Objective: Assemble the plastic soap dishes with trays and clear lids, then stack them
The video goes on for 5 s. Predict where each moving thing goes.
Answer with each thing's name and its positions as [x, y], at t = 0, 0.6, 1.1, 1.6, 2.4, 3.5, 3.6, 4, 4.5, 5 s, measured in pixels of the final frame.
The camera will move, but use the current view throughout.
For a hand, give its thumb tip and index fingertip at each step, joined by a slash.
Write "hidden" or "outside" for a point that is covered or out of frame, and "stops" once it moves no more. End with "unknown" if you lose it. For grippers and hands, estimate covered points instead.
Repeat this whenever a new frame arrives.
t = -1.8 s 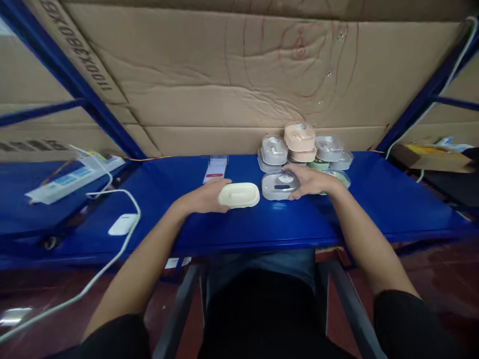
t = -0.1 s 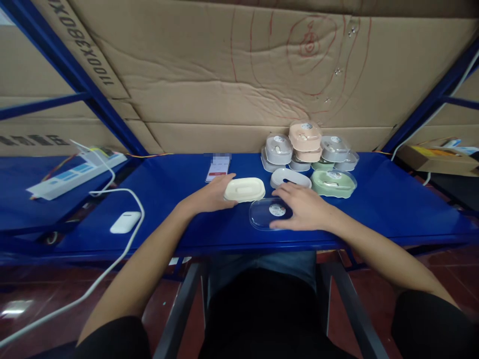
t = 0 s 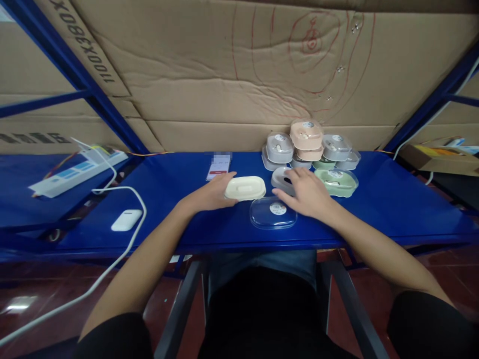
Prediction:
grey slotted soap tray: [284, 179] [283, 186] [284, 185] [284, 185] [281, 185] [267, 190] [266, 191] [259, 192] [259, 187] [246, 166]
clear soap dish lid: [273, 212] [273, 212] [269, 215] [284, 181] [282, 180] [268, 186] [266, 186] [259, 188] [259, 183] [246, 162]
left hand: [236, 203]/[240, 177] [236, 201]/[237, 172] [237, 202]/[237, 172] [238, 202]/[237, 173] [238, 201]/[237, 172] [257, 208]/[250, 168] [258, 210]/[251, 169] [258, 209]/[251, 172] [242, 188]/[240, 174] [243, 185]/[243, 178]
right hand: [272, 195]/[279, 179] [284, 200]/[276, 170] [267, 241]/[257, 207] [287, 190]/[279, 165] [279, 201]/[271, 170] [268, 206]/[260, 172] [265, 208]/[256, 174] [261, 209]/[250, 179] [267, 203]/[264, 177] [257, 186]/[257, 180]

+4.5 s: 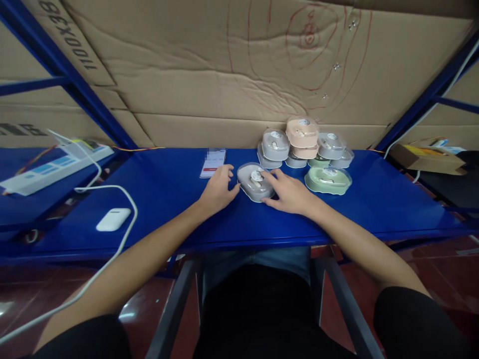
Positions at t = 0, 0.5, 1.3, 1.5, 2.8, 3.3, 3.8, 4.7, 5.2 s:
grey slotted soap tray: [255, 184] [242, 162] [242, 155] stops
clear soap dish lid: [255, 181] [242, 158] [242, 152] stops
cream soap dish base: hidden hidden hidden hidden hidden [250, 191] [239, 191] [244, 186] [246, 185]
grey slotted soap tray: [275, 146] [275, 146] [271, 143] [270, 142] [260, 191] [251, 192] [241, 192] [244, 184] [245, 184]
clear soap dish lid: [275, 142] [275, 142] [272, 138] [271, 137] [260, 186] [274, 170] [281, 184] [297, 184] [297, 184]
left hand: [238, 185]/[236, 171] [238, 182]/[239, 175] [249, 181]/[250, 174] [247, 181]/[250, 175] [258, 211]/[253, 172] [244, 210]/[247, 180] [231, 209]/[235, 184] [239, 203]/[242, 167] [237, 203]/[241, 166]
right hand: [263, 200]/[260, 174] [253, 183]/[253, 177] [272, 156]/[266, 141] [273, 152]/[267, 139] [262, 209]/[258, 176] [271, 186]/[276, 159] [286, 201]/[279, 176] [248, 205]/[246, 171] [251, 200]/[249, 170]

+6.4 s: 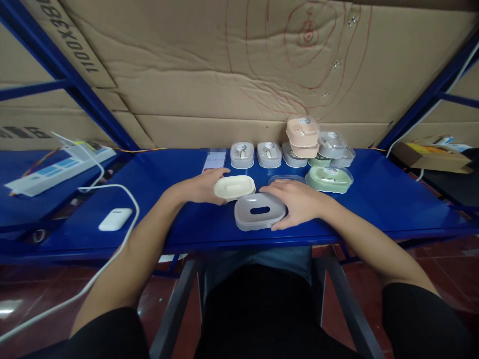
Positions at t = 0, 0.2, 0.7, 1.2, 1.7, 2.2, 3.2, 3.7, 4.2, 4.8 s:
grey slotted soap tray: [260, 211] [260, 211] [259, 212] [259, 212] [251, 212] [249, 213] [262, 195] stops
clear soap dish lid: [287, 181] [287, 181] [284, 185] [260, 202] [251, 207] [249, 208] [262, 191] stops
left hand: [226, 204]/[231, 173] [226, 204]/[231, 172] [227, 204]/[233, 172] [228, 203]/[234, 173] [228, 203]/[234, 172] [228, 204]/[234, 172] [259, 218]/[255, 171] [257, 217]/[258, 173] [257, 217]/[258, 175] [257, 220]/[258, 180]
right hand: [270, 231]/[258, 193] [268, 233]/[257, 193] [286, 203]/[278, 173] [261, 222]/[251, 183] [251, 228]/[242, 188] [249, 229]/[239, 189] [266, 214]/[256, 176] [263, 214]/[252, 178] stops

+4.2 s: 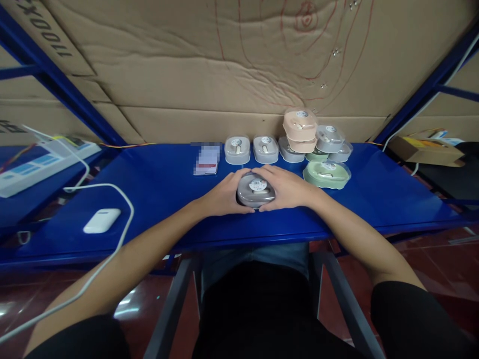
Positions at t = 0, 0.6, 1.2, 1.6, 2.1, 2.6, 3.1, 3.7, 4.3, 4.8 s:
left hand: [253, 214]/[254, 171] [254, 217]/[254, 176] [253, 213]/[252, 168] [253, 212]/[252, 167] [252, 213]/[253, 170] [255, 216]/[255, 170] [249, 212]/[253, 172] [248, 210]/[250, 175] [250, 209]/[252, 173] [244, 207]/[248, 169]

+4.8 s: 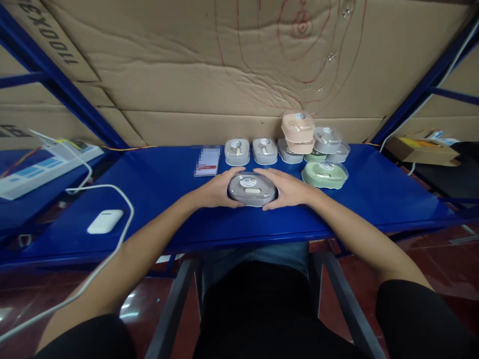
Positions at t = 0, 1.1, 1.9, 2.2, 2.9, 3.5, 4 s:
grey slotted soap tray: [251, 190] [245, 180] [237, 175] stops
clear soap dish lid: [251, 185] [245, 176] [237, 171] stops
peach slotted soap tray: [298, 127] [298, 127] [294, 126] [291, 125] [280, 196] [275, 202] [278, 213]
clear soap dish lid: [298, 122] [298, 122] [294, 121] [292, 120] [281, 190] [278, 196] [276, 170]
left hand: [244, 207]/[248, 170] [237, 185]/[239, 163] [243, 191]/[245, 168] [244, 191]/[244, 168] [261, 211]/[256, 173] [265, 222]/[265, 177] [264, 232]/[271, 190]
right hand: [261, 212]/[251, 172] [241, 203]/[252, 166] [279, 132]/[304, 113] [286, 132]/[301, 120] [297, 207]/[284, 180] [283, 219]/[271, 183] [272, 185]/[277, 160]

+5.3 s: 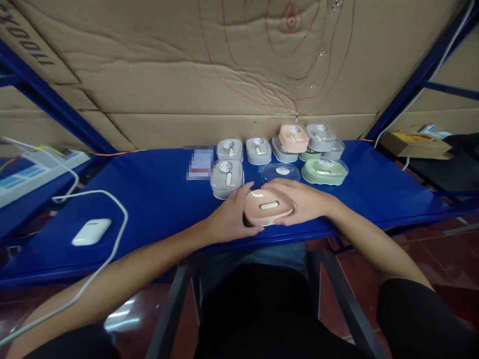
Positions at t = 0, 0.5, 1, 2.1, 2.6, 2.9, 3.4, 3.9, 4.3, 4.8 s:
peach slotted soap tray: [269, 205] [295, 185] [310, 199] [307, 201] [303, 200] stops
clear soap dish lid: [280, 174] [280, 174] [280, 174] [303, 180] [303, 193] stops
right hand: [274, 225]/[257, 190] [300, 203]/[284, 171] [318, 217]/[300, 181] [303, 201]/[288, 169] [306, 216]/[289, 184] [305, 216]/[288, 185] [306, 216]/[289, 184] [305, 216]/[288, 185] [306, 216]/[290, 183] [302, 216]/[288, 185]

